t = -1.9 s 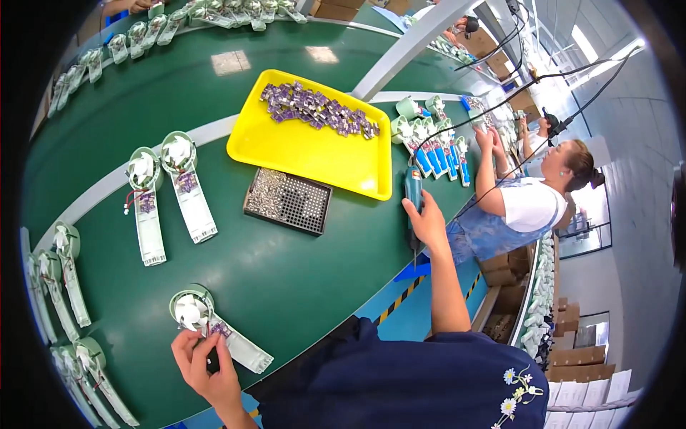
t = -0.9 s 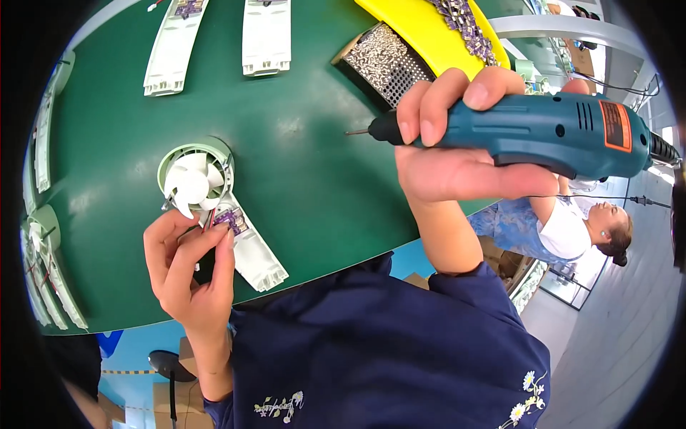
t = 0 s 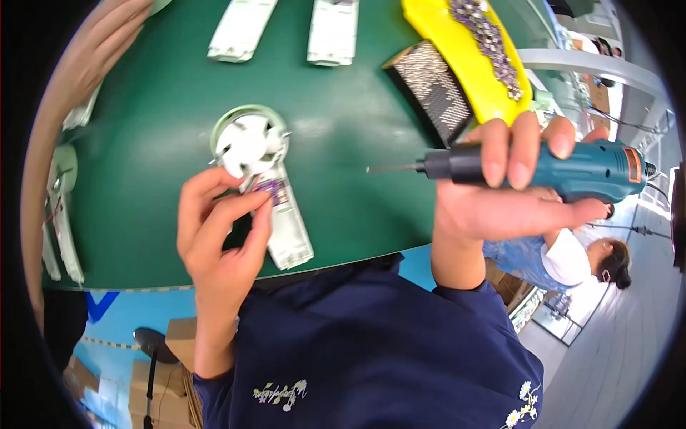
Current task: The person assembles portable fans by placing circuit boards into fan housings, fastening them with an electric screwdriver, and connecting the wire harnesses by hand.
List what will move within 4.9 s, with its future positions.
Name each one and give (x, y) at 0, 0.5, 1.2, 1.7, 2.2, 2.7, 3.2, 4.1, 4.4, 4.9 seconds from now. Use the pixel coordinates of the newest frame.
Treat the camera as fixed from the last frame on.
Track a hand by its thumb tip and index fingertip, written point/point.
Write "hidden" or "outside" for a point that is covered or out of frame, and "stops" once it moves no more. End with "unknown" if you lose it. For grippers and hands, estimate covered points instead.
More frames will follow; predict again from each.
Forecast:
teal electric screwdriver: (541, 168) (440, 175) (443, 209) (447, 201) (438, 207) (457, 260) (428, 352) (393, 326) (577, 242) (528, 214)
pale green fan housing: (268, 184) (280, 178) (282, 176) (286, 176) (285, 179) (286, 178) (288, 177) (270, 172) (332, 120) outside
purple circuit board: (272, 192) (282, 184) (285, 183) (288, 182) (287, 185) (289, 184) (292, 183) (272, 178) (336, 117) (369, 43)
left hand: (263, 202)/(259, 193) (272, 197)/(266, 187) (272, 197)/(267, 187) (285, 203)/(277, 187) (281, 198)/(278, 185) (284, 197)/(274, 185) (280, 198)/(279, 183) (274, 193)/(271, 182) (328, 123)/(327, 111) outside
right hand: (600, 232)/(607, 133) (555, 234)/(566, 93) (552, 284)/(594, 124) (564, 262)/(584, 106) (560, 273)/(592, 103) (549, 339)/(633, 173) (453, 409)/(606, 303) (357, 344)/(379, 287) (559, 269)/(570, 200) (538, 241)/(535, 187)

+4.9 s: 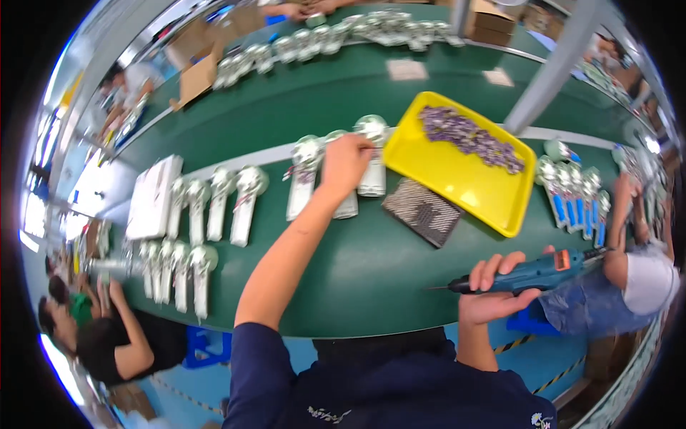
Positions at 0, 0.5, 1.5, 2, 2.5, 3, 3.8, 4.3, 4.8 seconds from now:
teal electric screwdriver: (520, 276) (561, 274) (547, 260) (538, 251) stops
pale green fan housing: (245, 204) (245, 204) (352, 283) (359, 282) (356, 285) (359, 283) (354, 286) (359, 282) (359, 282)
purple circuit board: (363, 201) (373, 159) stops
purple circuit board: hidden hidden hidden (383, 289) (364, 288) (367, 286) stops
left hand: (372, 150)/(372, 145) (236, 218)/(238, 190) (337, 275)/(340, 270) (346, 280)/(351, 275) (344, 279)/(347, 275) (345, 278)/(349, 274) (332, 282)/(337, 280) (344, 277)/(347, 273) (348, 280)/(349, 274)
right hand: (543, 296)/(544, 246) (578, 255)/(571, 247) (445, 142)/(438, 130) (391, 279)/(388, 273) (367, 298)/(364, 276) (373, 300)/(369, 277) (368, 289)/(364, 270) (373, 294)/(369, 276) (371, 296)/(368, 275)

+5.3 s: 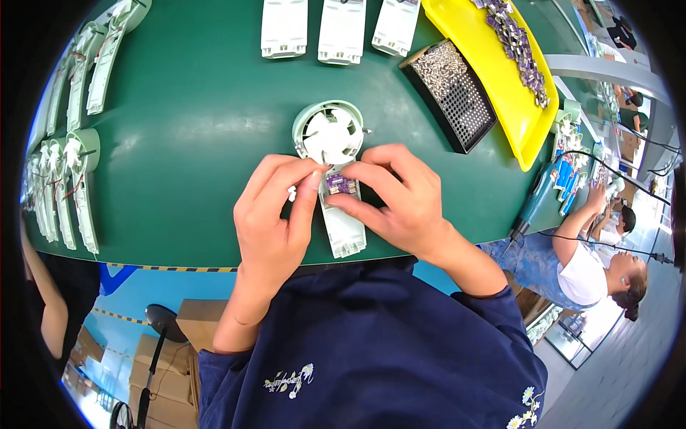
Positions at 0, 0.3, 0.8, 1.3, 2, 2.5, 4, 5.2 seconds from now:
teal electric screwdriver: (537, 195) (537, 195) (537, 195) (530, 198) (586, 173) (580, 164) (501, 304) (530, 194)
pale green fan housing: (337, 179) (336, 177) (335, 178) (329, 179) (329, 177) (332, 178) (338, 179) (232, 31)
purple circuit board: (341, 184) (343, 187) (340, 183) (335, 184) (332, 184) (336, 186) (345, 183) (234, 30)
left hand: (313, 175)/(318, 165) (322, 188)/(326, 177) (325, 196)/(325, 183) (314, 196)/(311, 187) (307, 199)/(303, 189) (311, 201)/(308, 191) (329, 195)/(329, 182) (223, 41)/(224, 22)
right hand: (337, 198)/(350, 170) (335, 200)/(347, 173) (442, 203)/(474, 168) (534, 188)/(537, 187) (606, 228)/(623, 158) (595, 223)/(621, 145) (472, 384)/(602, 305) (563, 239)/(576, 162)

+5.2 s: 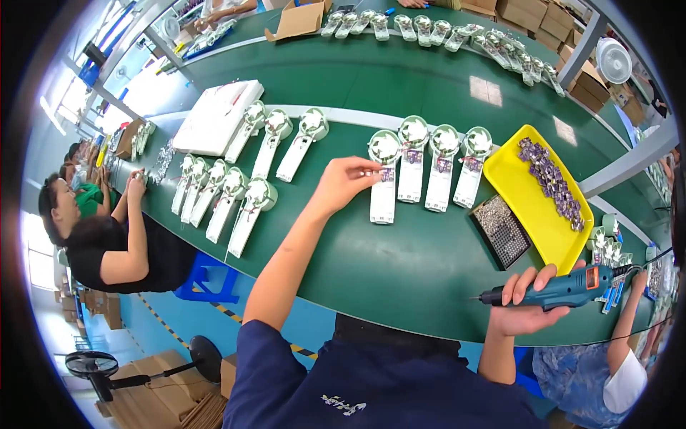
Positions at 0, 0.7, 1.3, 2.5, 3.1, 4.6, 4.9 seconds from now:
teal electric screwdriver: (549, 291) (572, 329) (570, 298) hidden (567, 306) stops
pale green fan housing: (384, 175) (401, 181) stops
pale green fan housing: (301, 142) (313, 141) (341, 212) (384, 265) (393, 264) stops
purple circuit board: hidden hidden hidden (559, 186) (453, 248) (401, 270) (400, 269)
left hand: (375, 178)/(376, 164) (312, 143)/(324, 137) (345, 201)/(344, 197) (369, 255)/(375, 251) (380, 258)/(385, 253) (387, 265)/(388, 260) (387, 275)/(389, 264)
right hand: (570, 313)/(582, 257) (589, 323)/(581, 317) (559, 299)/(576, 295) (549, 183)/(556, 177) (463, 252)/(452, 232) (404, 281)/(399, 259) (403, 281)/(399, 258)

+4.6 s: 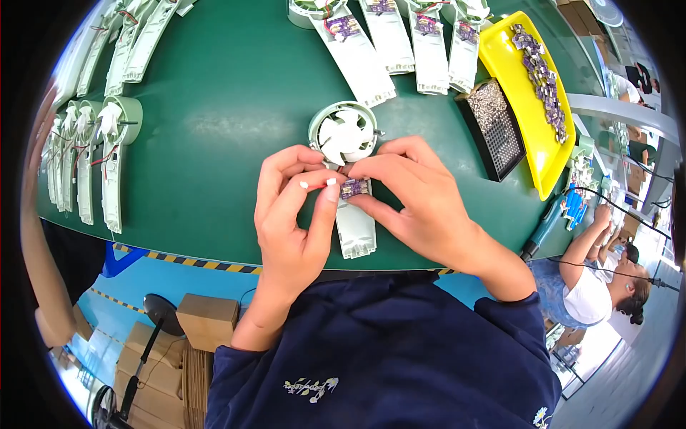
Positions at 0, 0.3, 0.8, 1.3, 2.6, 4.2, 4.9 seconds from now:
teal electric screwdriver: (547, 223) (547, 223) (547, 223) (547, 223) (594, 226) (519, 290) (494, 304)
pale green fan housing: (349, 180) (348, 178) (349, 178) (346, 179) (318, 176) (350, 175) (356, 175)
purple circuit board: (355, 188) (353, 186) (353, 185) (350, 186) (320, 181) (356, 180) (361, 180)
left hand: (332, 184)/(333, 175) (333, 196)/(335, 182) (337, 198)/(337, 182) (330, 203)/(329, 183) (310, 191)/(309, 182) (340, 191)/(341, 176) (345, 197)/(348, 180)
right hand: (360, 201)/(352, 173) (358, 201)/(353, 172) (361, 201)/(357, 172) (361, 201)/(354, 174) (608, 271)/(627, 214) (514, 401)/(636, 295) (480, 384)/(600, 311)

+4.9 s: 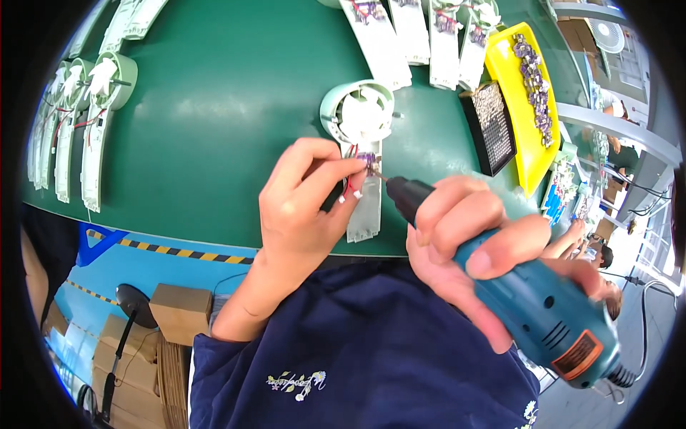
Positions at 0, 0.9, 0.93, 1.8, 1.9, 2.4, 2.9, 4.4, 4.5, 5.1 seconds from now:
teal electric screwdriver: (514, 284) (536, 216) (533, 217) (524, 221) stops
pale green fan housing: (362, 158) (341, 157) (343, 156) (346, 165) (348, 162) (354, 159) (360, 156) (365, 136) (365, 135) (366, 152)
purple circuit board: (368, 163) (341, 159) (341, 159) (344, 167) (346, 174) (356, 167) (356, 171) hidden hidden (365, 166)
left hand: (347, 180)/(356, 162) (331, 164)/(313, 131) (333, 163)/(311, 127) (336, 180)/(331, 144) (336, 185)/(333, 154) (344, 185)/(346, 161) (355, 195)/(346, 145) (366, 190)/(351, 164) (366, 190)/(351, 165) (364, 191)/(346, 158)
right hand: (499, 364)/(611, 284) (529, 202)/(538, 200) (527, 203)/(536, 203) (359, 179)/(354, 165) (364, 176)/(358, 156) (378, 173)/(376, 164) (394, 174)/(392, 169) (381, 186)/(357, 181) (381, 180)/(358, 176) (397, 166)/(378, 157)

